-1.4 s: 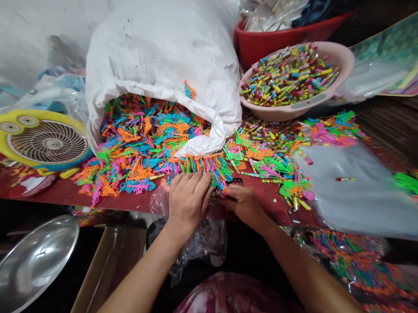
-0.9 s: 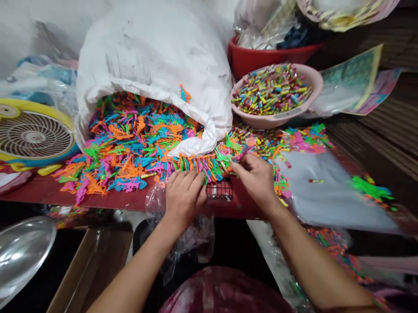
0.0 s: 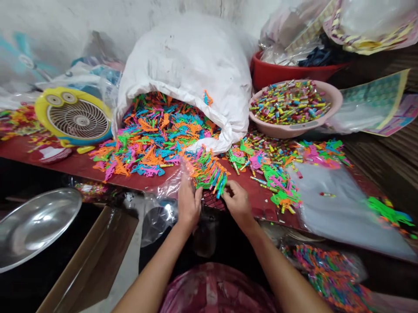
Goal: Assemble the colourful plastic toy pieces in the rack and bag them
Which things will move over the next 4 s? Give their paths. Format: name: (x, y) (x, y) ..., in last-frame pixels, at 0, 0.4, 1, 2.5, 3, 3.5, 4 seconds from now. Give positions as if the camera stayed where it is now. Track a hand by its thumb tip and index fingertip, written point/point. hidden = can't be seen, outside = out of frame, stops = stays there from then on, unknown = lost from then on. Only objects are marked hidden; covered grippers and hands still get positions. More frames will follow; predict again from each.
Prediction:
black plastic rack of toy guns: (209, 178) (210, 174) (219, 168) stops
clear plastic bag: (167, 202) (165, 200) (170, 196) (168, 192) (167, 190) (172, 191) (171, 189)
green plastic toy gun: hidden hidden hidden (240, 170) (224, 173) (231, 171) (226, 174)
left hand: (202, 187)/(190, 171) (210, 190)/(202, 181) (213, 181)/(203, 170) (212, 181)/(205, 171) (213, 180)/(205, 171) (215, 181)/(206, 170) (215, 178)/(205, 174)
right hand: (223, 190)/(220, 188) (221, 188)/(220, 189) (223, 182)/(224, 188) (247, 173)/(247, 174) (224, 177)/(224, 182) (227, 177)/(229, 181) (226, 178)/(225, 177)

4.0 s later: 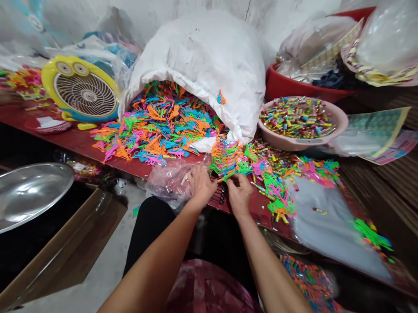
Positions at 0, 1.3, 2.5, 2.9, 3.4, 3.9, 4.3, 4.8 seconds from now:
black plastic rack of toy guns: (223, 169) (221, 167) (234, 178) (234, 176) (219, 180) (213, 183) (216, 181) (213, 178)
clear plastic bag: (172, 181) (170, 182) (183, 165) (180, 162) (145, 190) (146, 205) (150, 203) (148, 201)
orange plastic toy gun: hidden hidden hidden hidden hidden (249, 185) (237, 187) (234, 178)
left hand: (217, 177)/(208, 171) (216, 177)/(207, 173) (216, 154)/(214, 157) (215, 162)/(216, 150) (203, 183)/(190, 172) (201, 193)/(189, 182) stops
right hand: (230, 178)/(229, 177) (247, 182)/(252, 183) (254, 195)/(252, 198) (255, 188)/(251, 191) (256, 185)/(255, 193) (242, 193)/(242, 199) (237, 192)/(234, 196) (234, 191)/(234, 196)

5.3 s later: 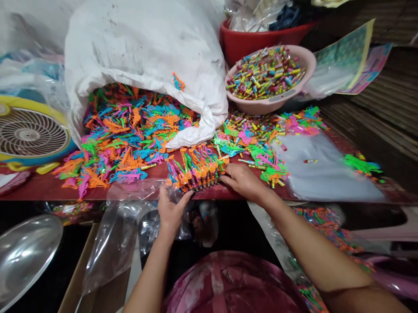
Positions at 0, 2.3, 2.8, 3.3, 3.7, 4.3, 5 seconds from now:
black plastic rack of toy guns: (197, 174) (193, 162) (194, 163) (195, 163) (199, 164) (196, 165) (194, 167)
clear plastic bag: (124, 228) (140, 190) (140, 190) (140, 189) (146, 210) (142, 193) (131, 206)
blue and green toy guns: hidden (228, 148) (225, 153) (227, 149) (223, 152) (218, 161) (223, 170)
left hand: (191, 191)/(176, 186) (179, 161)/(176, 152) unknown
right hand: (221, 177)/(227, 182) (233, 161)/(231, 159) (229, 161)/(229, 157) (226, 158)/(230, 163) (224, 161)/(229, 166) (222, 168)/(220, 165) (217, 178)/(217, 172)

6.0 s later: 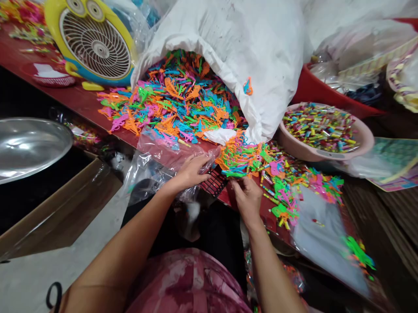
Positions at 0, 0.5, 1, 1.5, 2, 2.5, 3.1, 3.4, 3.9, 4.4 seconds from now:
black plastic rack of toy guns: (226, 166) (227, 166) (227, 165) (226, 165) (226, 164) (225, 164) (228, 163) (227, 161) (245, 169) (235, 165)
clear plastic bag: (159, 165) (161, 164) (158, 164) (158, 168) (157, 169) (154, 171) (154, 180) (158, 181) (178, 186) (179, 158)
left hand: (211, 176)/(214, 158) (210, 177)/(214, 160) (209, 176)/(215, 170) (208, 177)/(213, 172) (208, 176)/(213, 172) (206, 175)/(211, 170) (209, 176)/(210, 172) (214, 175)/(207, 177) (223, 182)/(221, 186) (221, 156)/(224, 142)
right hand: (234, 180)/(232, 182) (232, 178)/(230, 181) (231, 176)/(229, 178) (231, 177)/(232, 181) (230, 177)/(232, 177) (230, 177)/(229, 176) (232, 177)/(230, 176) (235, 173)/(233, 173) (268, 185)/(265, 180) (277, 202)/(272, 200)

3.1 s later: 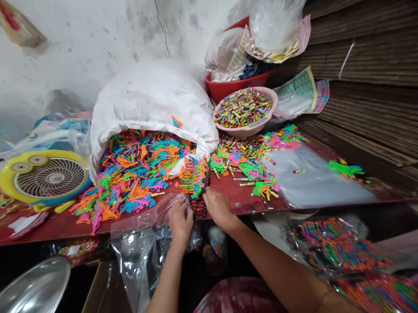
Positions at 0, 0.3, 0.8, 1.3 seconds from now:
black plastic rack of toy guns: (196, 185) (193, 185) (208, 181) (205, 181)
clear plastic bag: (144, 248) (145, 248) (163, 238) (157, 212)
left hand: (189, 207)/(190, 202) (190, 204)/(188, 209) (199, 204)/(201, 208) (190, 184)/(185, 171)
right hand: (204, 195)/(204, 194) (203, 190)/(206, 190) (233, 179)/(230, 176) (249, 186)/(248, 186)

